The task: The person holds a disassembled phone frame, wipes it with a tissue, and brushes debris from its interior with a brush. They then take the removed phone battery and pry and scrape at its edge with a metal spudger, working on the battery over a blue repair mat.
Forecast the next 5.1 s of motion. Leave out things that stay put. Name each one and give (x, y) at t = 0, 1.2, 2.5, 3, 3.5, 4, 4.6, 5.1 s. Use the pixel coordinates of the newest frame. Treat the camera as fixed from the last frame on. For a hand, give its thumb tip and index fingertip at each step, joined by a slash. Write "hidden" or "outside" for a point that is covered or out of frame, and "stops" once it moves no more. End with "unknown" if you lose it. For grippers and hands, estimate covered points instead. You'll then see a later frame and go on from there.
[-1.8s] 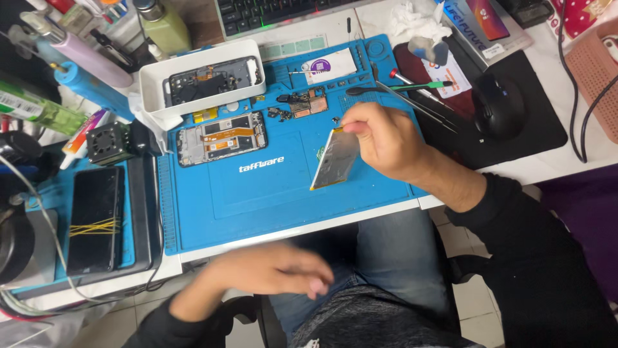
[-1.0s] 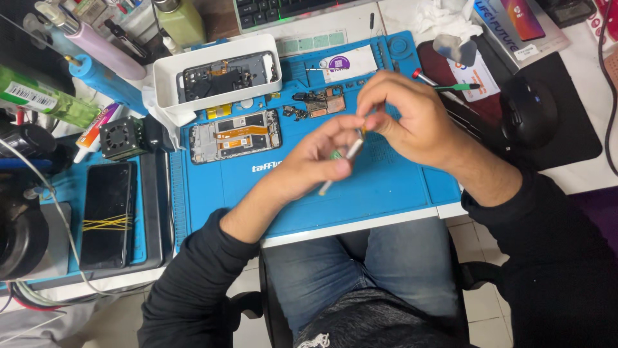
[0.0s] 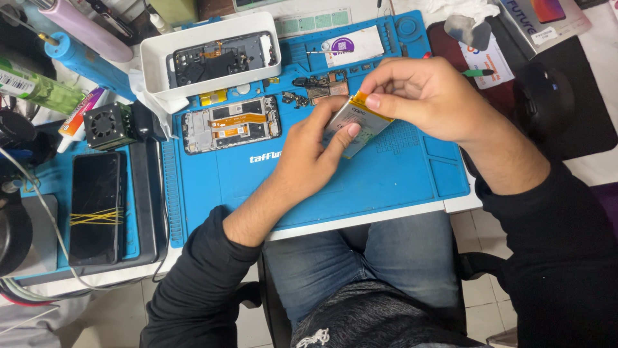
silver phone battery with yellow tape: (358, 124) (354, 122) (347, 121) (346, 121) (341, 125) (340, 126) (345, 134) (346, 135)
left hand: (357, 130)/(352, 106) (358, 126)/(354, 105) (349, 120)/(341, 99) (350, 120)/(342, 102) (341, 112)/(340, 103) (337, 111)/(337, 95) (332, 117)/(337, 104) (341, 120)/(341, 103)
right hand: (372, 103)/(361, 95) (365, 107)/(370, 99) (360, 102)/(383, 86) (373, 99)/(377, 86) (357, 107)/(357, 95) (354, 108)/(351, 104) (379, 125)/(380, 92) (366, 124)/(358, 104)

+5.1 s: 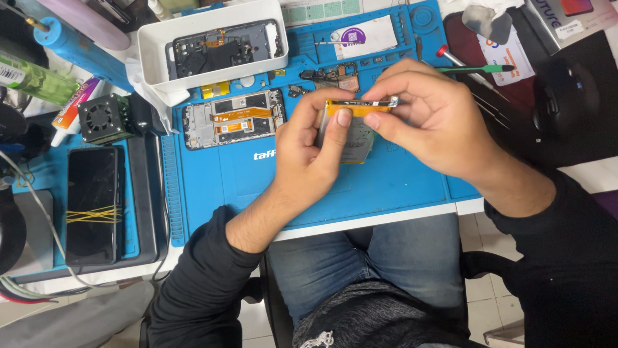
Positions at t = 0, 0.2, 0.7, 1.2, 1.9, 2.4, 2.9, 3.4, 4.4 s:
silver phone battery with yellow tape: (352, 130) (353, 130) (360, 124) (359, 127) (367, 131) (347, 130) (357, 133) (360, 136) (360, 141)
left hand: (348, 114)/(348, 97) (347, 114)/(348, 95) (359, 120)/(359, 86) (357, 122)/(357, 86) (365, 129)/(373, 100) (340, 113)/(346, 87) (352, 118)/(352, 101) (358, 118)/(356, 103) (356, 124)/(358, 109)
right hand: (375, 120)/(367, 99) (373, 115)/(372, 88) (371, 93)/(377, 84) (371, 103)/(375, 95) (369, 110)/(372, 107) (359, 129)/(356, 118) (401, 111)/(401, 87) (382, 111)/(383, 94) (395, 117)/(386, 79)

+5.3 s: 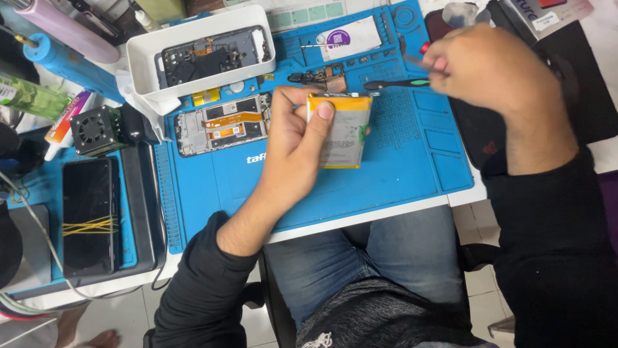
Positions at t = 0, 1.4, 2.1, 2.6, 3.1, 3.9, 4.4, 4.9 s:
silver phone battery with yellow tape: (340, 131) (344, 131) (369, 151) (378, 171) (373, 192) stops
metal tweezers: (439, 71) (480, 140) (492, 64) (476, 97) (472, 91) (475, 96) stops
left hand: (327, 108)/(317, 102) (326, 120)/(313, 108) (351, 140)/(347, 124) (369, 156)/(368, 145) (370, 171)/(374, 161) (370, 174)/(375, 167) stops
right hand: (431, 66)/(432, 60) (428, 124)/(476, 118) (471, 70)/(484, 44) (435, 117)/(472, 79) (444, 128)/(454, 94) (449, 131)/(458, 96) (445, 132)/(455, 97) (448, 131)/(461, 96)

